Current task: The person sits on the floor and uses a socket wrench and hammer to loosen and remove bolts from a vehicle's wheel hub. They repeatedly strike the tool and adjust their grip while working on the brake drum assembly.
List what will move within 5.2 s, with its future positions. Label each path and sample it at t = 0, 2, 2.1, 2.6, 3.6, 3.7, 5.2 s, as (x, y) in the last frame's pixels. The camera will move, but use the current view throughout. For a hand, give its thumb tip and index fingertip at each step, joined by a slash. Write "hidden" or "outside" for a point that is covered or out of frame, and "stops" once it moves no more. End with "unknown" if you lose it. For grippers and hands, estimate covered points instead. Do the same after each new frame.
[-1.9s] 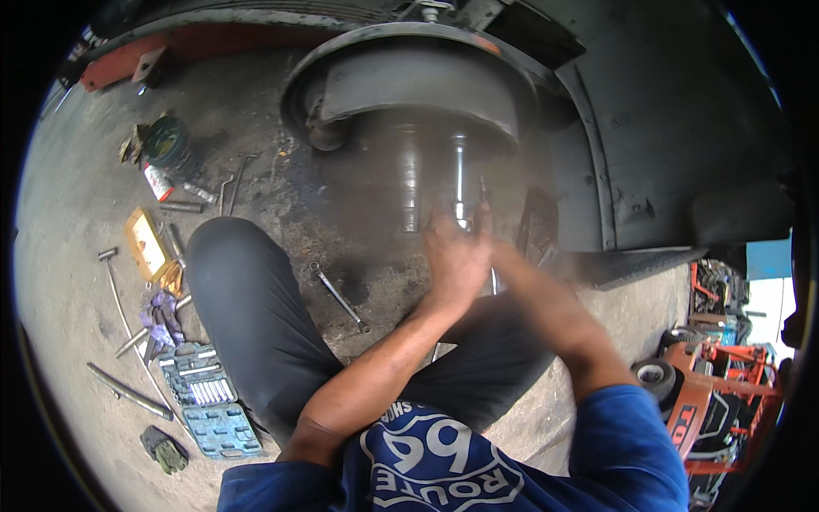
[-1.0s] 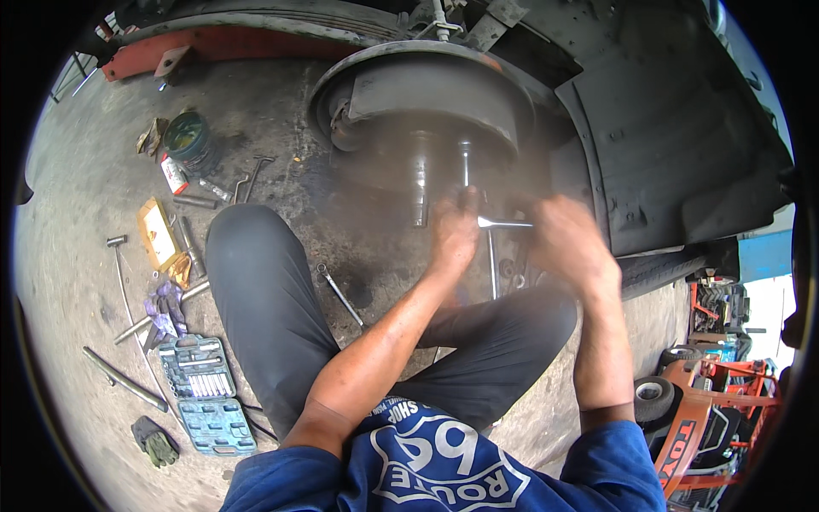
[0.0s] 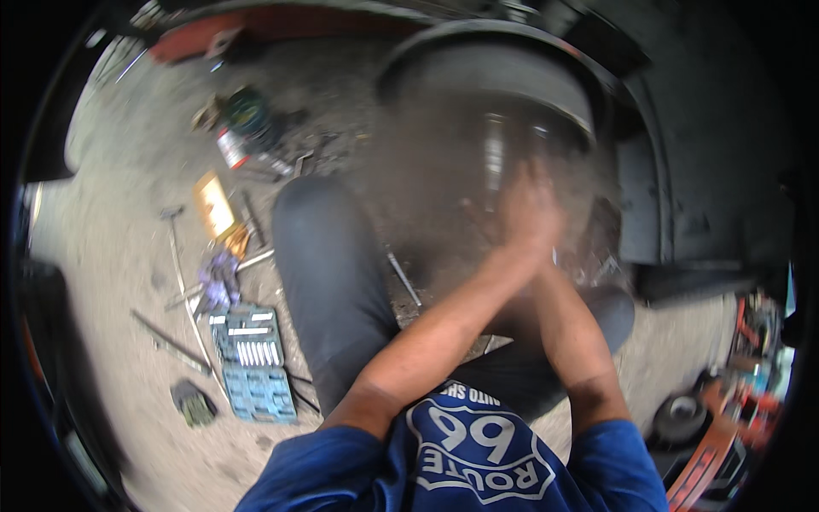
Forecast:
chrome socket wrench with extension: (540, 211) (523, 215) (522, 213) (546, 212) (517, 234) (509, 231) (512, 206)
left hand: (544, 198)/(524, 162) (526, 175)/(512, 182) (526, 170)/(517, 179) (527, 159)/(524, 169) (494, 173)/(499, 187) (482, 170)/(489, 184) (447, 87)/(431, 95)
right hand: (494, 237)/(498, 231) (511, 225)/(516, 222) (519, 233)/(525, 228) (581, 234)/(598, 231) (581, 270)/(583, 245) (573, 268)/(574, 241) (461, 187)/(465, 171)

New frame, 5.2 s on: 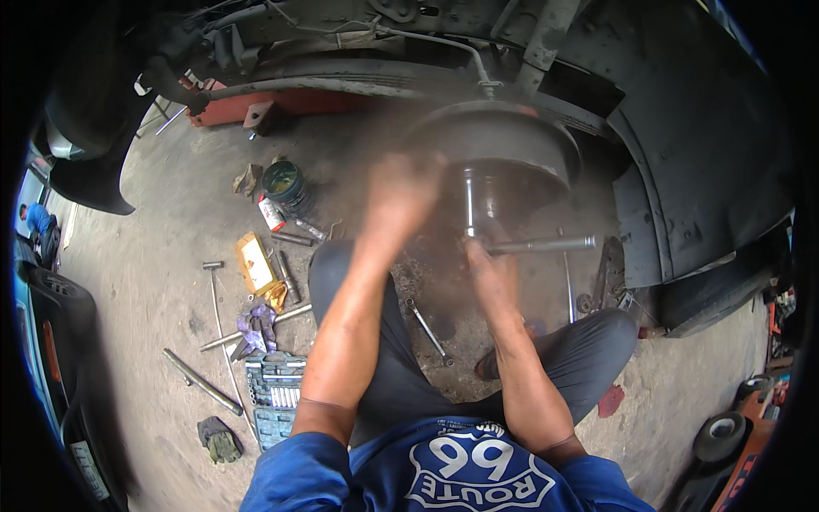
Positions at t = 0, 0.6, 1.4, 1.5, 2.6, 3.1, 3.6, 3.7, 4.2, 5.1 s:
chrome socket wrench with extension: (505, 244) (529, 249) (437, 234) (435, 230) (484, 212) (503, 240) (505, 284) (531, 301) (614, 239) (592, 230)
left hand: (443, 155)/(434, 162) (443, 122)/(442, 124) (448, 126)/(444, 124) (447, 125)/(444, 123) (458, 127)/(455, 126) (457, 123)/(453, 127) (436, 100)/(436, 106) (405, 87)/(404, 91) (450, 171)/(435, 184) (459, 158)/(440, 164)
right hand: (461, 233)/(466, 221) (482, 234)/(482, 229) (456, 228)/(476, 202) (455, 224)/(474, 201) (469, 217)/(475, 207) (485, 215)/(477, 210) (473, 260)/(470, 244) (504, 267)/(505, 240) (612, 204)/(623, 174) (602, 217)/(617, 187)

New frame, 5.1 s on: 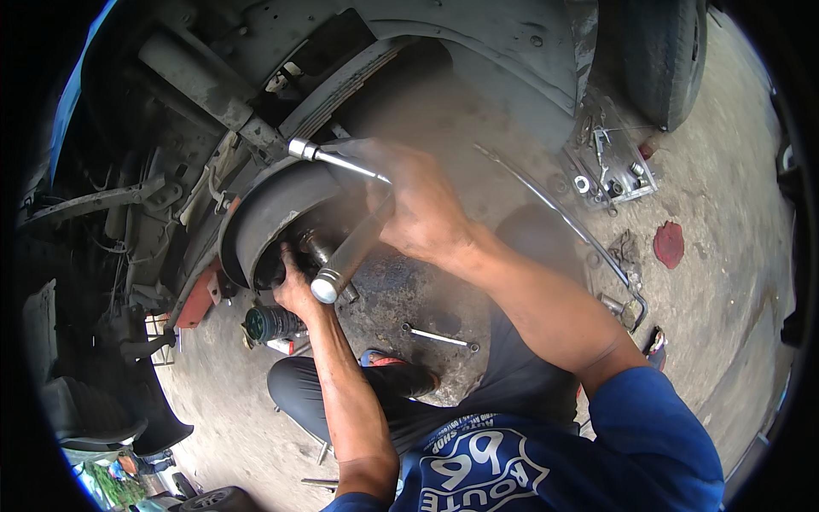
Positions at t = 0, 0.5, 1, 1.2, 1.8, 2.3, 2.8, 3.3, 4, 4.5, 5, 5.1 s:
chrome socket wrench with extension: (369, 224) (378, 230) (379, 230) (378, 232) (375, 234) (360, 233) (356, 230) (353, 237) (324, 244) (329, 250) (342, 250) (346, 252)
left hand: (283, 248)/(289, 255) (283, 252)/(285, 264) (279, 257)/(283, 271) (284, 255)/(281, 271) (286, 250)/(284, 265) (290, 247)/(277, 269) (280, 255)/(277, 269) (283, 251)/(280, 267) (278, 254)/(259, 270) (277, 256)/(267, 270) (283, 252)/(273, 277) (283, 258)/(275, 274)
right hand: (373, 193)/(347, 156) (381, 193)/(349, 153) (386, 197)/(354, 153) (385, 197)/(353, 154) (382, 204)/(353, 154) (376, 209)/(349, 163) (377, 206)/(350, 160) (376, 211)/(353, 162) (347, 230)/(343, 190) (357, 235)/(340, 185) (359, 232)/(341, 178) (366, 228)/(345, 174)

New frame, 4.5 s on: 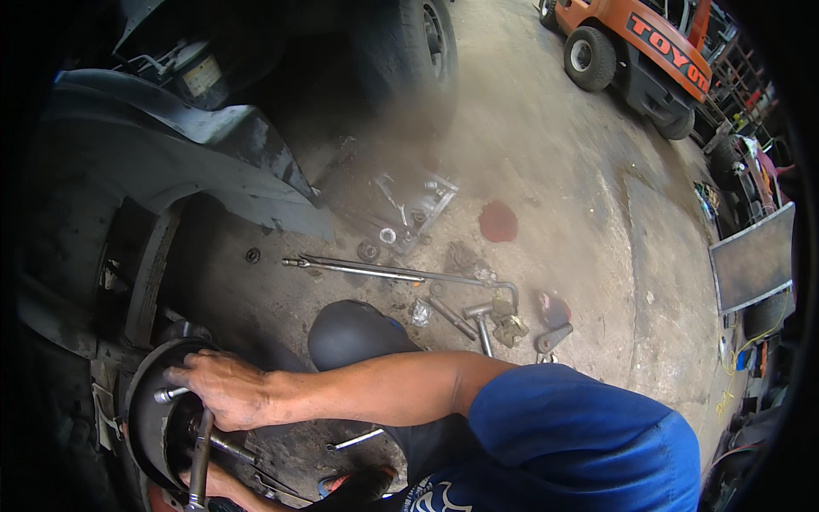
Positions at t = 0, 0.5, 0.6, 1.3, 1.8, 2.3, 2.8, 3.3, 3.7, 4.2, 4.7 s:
chrome socket wrench with extension: (203, 435) (211, 431) (215, 431) (222, 377) (217, 375) (228, 362) (230, 435) (241, 482) (235, 451) (225, 432) (212, 437)
left hand: (188, 450)/(190, 466) (190, 445)/(198, 468) (193, 450)/(197, 466) (192, 435)/(200, 447) (191, 430)/(199, 442) (191, 426)/(194, 436) (208, 443)/(217, 437) (201, 443)/(200, 434) (199, 435)/(206, 432) (191, 430)/(196, 428) (189, 425)/(196, 425)
right hand: (215, 413)/(179, 380) (213, 410)/(175, 376) (216, 404)/(175, 372) (205, 375)/(172, 359) (204, 375)/(172, 364) (213, 377)/(184, 358) (232, 463)/(222, 461) (234, 474)/(212, 457) (220, 461)/(213, 460) (222, 448)/(216, 443) (221, 454)/(213, 448)

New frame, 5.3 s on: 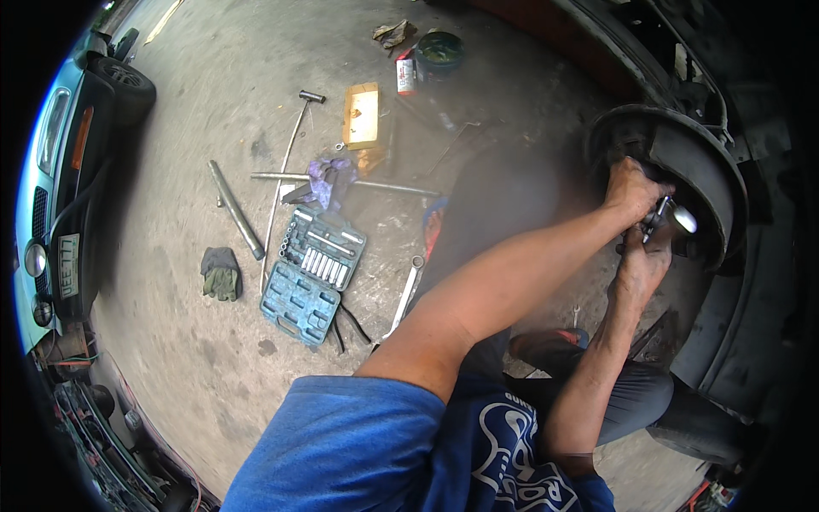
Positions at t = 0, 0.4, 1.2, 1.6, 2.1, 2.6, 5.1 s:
chrome socket wrench with extension: (665, 224) (654, 227) (637, 221) (656, 228) (669, 268) (669, 184) (646, 275)
left hand: (664, 186)/(651, 174) (670, 193)/(652, 194) (660, 184)/(647, 192) (654, 185)/(642, 192) (657, 180)/(645, 190) (668, 198)/(654, 211) (650, 213)/(643, 218)
right hand: (643, 224)/(648, 214) (639, 227)/(643, 222) (640, 226)/(642, 222) (637, 226)/(639, 220) (657, 228)/(665, 223) (685, 189)/(736, 162) (670, 312)/(679, 313)

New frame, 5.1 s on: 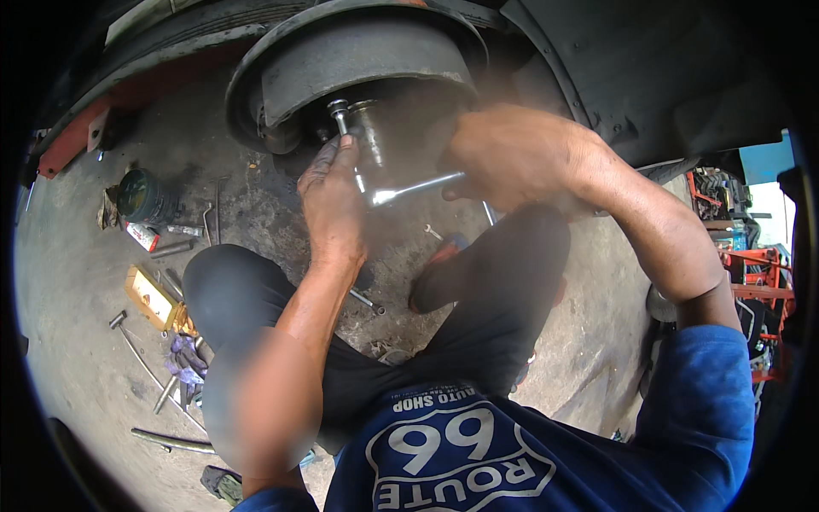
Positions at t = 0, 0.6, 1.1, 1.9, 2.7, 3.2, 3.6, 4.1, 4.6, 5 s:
chrome socket wrench with extension: (403, 192) (403, 204) (436, 236) (422, 250) (441, 258) (428, 251) (432, 234) (445, 240) (438, 245) (430, 249)
left hand: (350, 136)/(356, 142) (355, 165)/(371, 181) (360, 198)/(363, 205) (372, 239)/(374, 243) (378, 250)/(376, 246) (380, 229)/(372, 225) (375, 214)/(372, 219) (429, 224)/(378, 215) (422, 232)/(390, 219) (403, 247)/(378, 221)
right hand: (462, 196)/(477, 181) (451, 188)/(457, 179) (499, 158)/(483, 186) (442, 203)/(434, 211) (519, 193)/(510, 223) (461, 203)/(453, 217) (493, 164)/(479, 177) (494, 188)/(498, 214) (480, 201)/(481, 222) (467, 200)/(474, 217)

